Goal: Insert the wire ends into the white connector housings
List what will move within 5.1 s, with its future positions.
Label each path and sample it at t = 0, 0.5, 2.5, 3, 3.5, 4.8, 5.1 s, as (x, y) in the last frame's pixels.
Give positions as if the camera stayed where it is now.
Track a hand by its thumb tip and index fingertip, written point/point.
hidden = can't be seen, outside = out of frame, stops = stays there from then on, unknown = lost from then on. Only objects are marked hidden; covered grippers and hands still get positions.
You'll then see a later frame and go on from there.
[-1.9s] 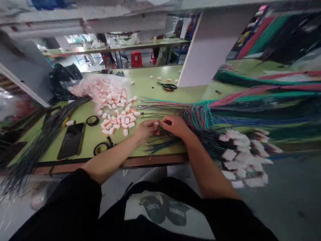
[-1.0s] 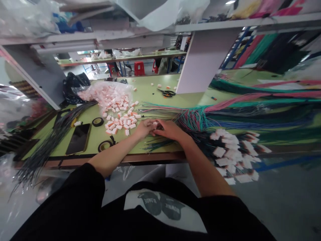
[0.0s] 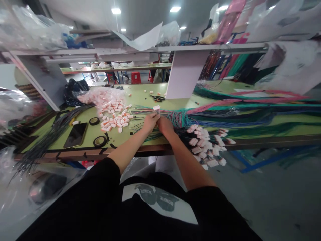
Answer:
white connector housing with wire harness: (156, 108) (166, 108) (160, 108) (165, 108) (168, 108) (164, 106) (163, 107)
black tape roll: (100, 141) (100, 141) (104, 130) (166, 121) (166, 119) (158, 109) (154, 112)
left hand: (160, 116)/(159, 120) (169, 114)/(166, 119) (159, 117)/(160, 117) (161, 118)/(163, 118) (161, 120)/(164, 118) (163, 114)/(159, 115) (163, 115)/(160, 115)
right hand: (157, 120)/(156, 123) (165, 108)/(164, 109) (109, 132)/(108, 134) (169, 123)/(165, 121) (168, 120)/(166, 121) (162, 113)/(158, 112) (160, 115)/(158, 113)

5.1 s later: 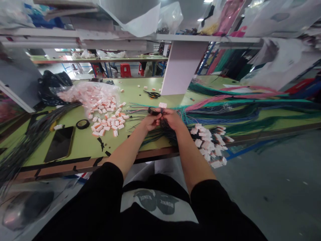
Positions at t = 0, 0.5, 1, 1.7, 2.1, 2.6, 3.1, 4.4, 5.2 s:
white connector housing with wire harness: (162, 106) (170, 105) (163, 105) (156, 105) (151, 105) (179, 113) (191, 130) hidden hidden
black tape roll: (152, 111) (169, 119) hidden hidden hidden hidden hidden (93, 149) (94, 148)
left hand: (162, 114)/(159, 115) (165, 115)/(163, 115) (163, 114)/(164, 116) (157, 112)/(156, 116) (154, 113)/(154, 114) (173, 118)/(169, 118) (185, 128)/(186, 130) (107, 107)/(109, 105) (148, 139)/(145, 129)
right hand: (160, 115)/(157, 112) (164, 106)/(166, 109) (160, 113)/(160, 111) (160, 114)/(159, 115) (149, 135)/(149, 138) (160, 161)/(157, 163) (160, 166)/(157, 167) (96, 157)/(88, 145) (164, 128)/(164, 122)

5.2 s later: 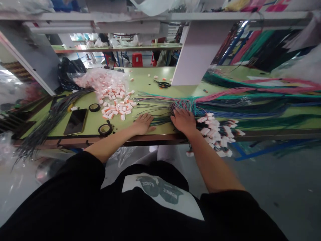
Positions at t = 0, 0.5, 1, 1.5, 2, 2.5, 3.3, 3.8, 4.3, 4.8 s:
bunch of green and blue wires: (160, 121) (163, 120) (164, 121) (161, 126) (160, 128) (159, 128) (163, 125) (163, 126) (161, 126) (157, 126)
left hand: (154, 126)/(152, 117) (153, 128)/(154, 124) (157, 126)/(156, 129) (161, 120)/(161, 122) (157, 118)/(158, 119) (154, 117)/(156, 117) (152, 126)/(150, 128) (150, 133)/(147, 136) (149, 132)/(147, 136) (144, 127)/(144, 130)
right hand: (171, 116)/(172, 111) (176, 115)/(172, 111) (170, 122)/(167, 122) (172, 126)/(169, 127) stops

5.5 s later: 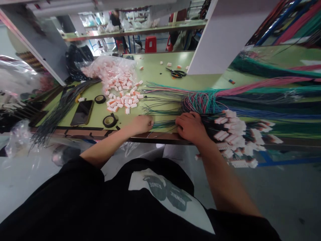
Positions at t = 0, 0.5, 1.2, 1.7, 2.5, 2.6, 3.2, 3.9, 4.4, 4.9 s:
white and orange connector housing: hidden hidden hidden hidden (159, 113) (159, 112) (159, 111) (159, 111) (157, 112) (152, 122)
bunch of green and blue wires: (164, 124) (165, 125) (162, 124) (157, 122) stops
left hand: (150, 125)/(150, 127) (151, 128)/(150, 129) (143, 128)/(145, 128) (128, 112)/(128, 109) (159, 116)/(162, 105) (159, 117)/(162, 107) (161, 117)/(161, 110) (162, 116)/(161, 110) (157, 118)/(161, 111) (152, 126)/(156, 122)
right hand: (179, 126)/(175, 126) (179, 126)/(176, 126) (179, 123)/(175, 124) (174, 122)/(172, 123) (168, 118)/(166, 119) (169, 117)/(166, 119) (167, 118)/(164, 120) (165, 116)/(164, 117) (167, 111)/(165, 112) (164, 113)/(163, 115)

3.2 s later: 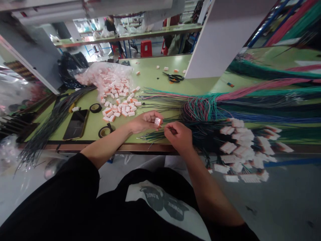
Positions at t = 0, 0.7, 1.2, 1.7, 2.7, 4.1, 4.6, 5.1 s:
white and orange connector housing: (158, 122) (158, 121) (155, 122) (151, 132) (155, 125) (156, 124) (156, 124) (157, 138)
left hand: (161, 128)/(160, 121) (161, 127)/(160, 120) (156, 129)/(160, 121) (151, 138)/(155, 133) (156, 130)/(158, 122) (158, 129)/(161, 122) (159, 129)/(160, 122) (155, 145)/(160, 137)
right hand: (167, 128)/(164, 130) (165, 125)/(163, 127) (166, 120)/(164, 120) (163, 121)/(162, 123) (162, 124)/(160, 126) (161, 127)/(160, 130) (161, 127)/(160, 130) (189, 112)/(185, 112)

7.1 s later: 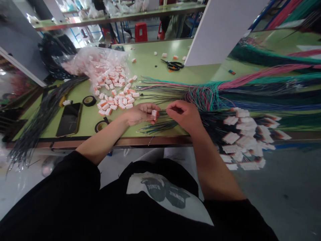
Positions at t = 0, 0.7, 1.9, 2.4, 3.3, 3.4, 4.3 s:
white and orange connector housing: (154, 114) (156, 114) (156, 117) (156, 119) (151, 122) stops
thin dark wire: (164, 110) (164, 116) (161, 118) (161, 120) hidden hidden hidden
left hand: (156, 120)/(158, 111) (156, 120)/(159, 111) (158, 122)/(161, 114) (159, 126)/(160, 117) (152, 129)/(155, 121) (152, 129)/(155, 121) (151, 130)/(155, 124)
right hand: (168, 110)/(165, 112) (168, 116)/(167, 119) (164, 121)/(163, 123) (162, 120)/(161, 122) (175, 104)/(172, 105) (174, 105)/(172, 107) (163, 109)/(162, 112)

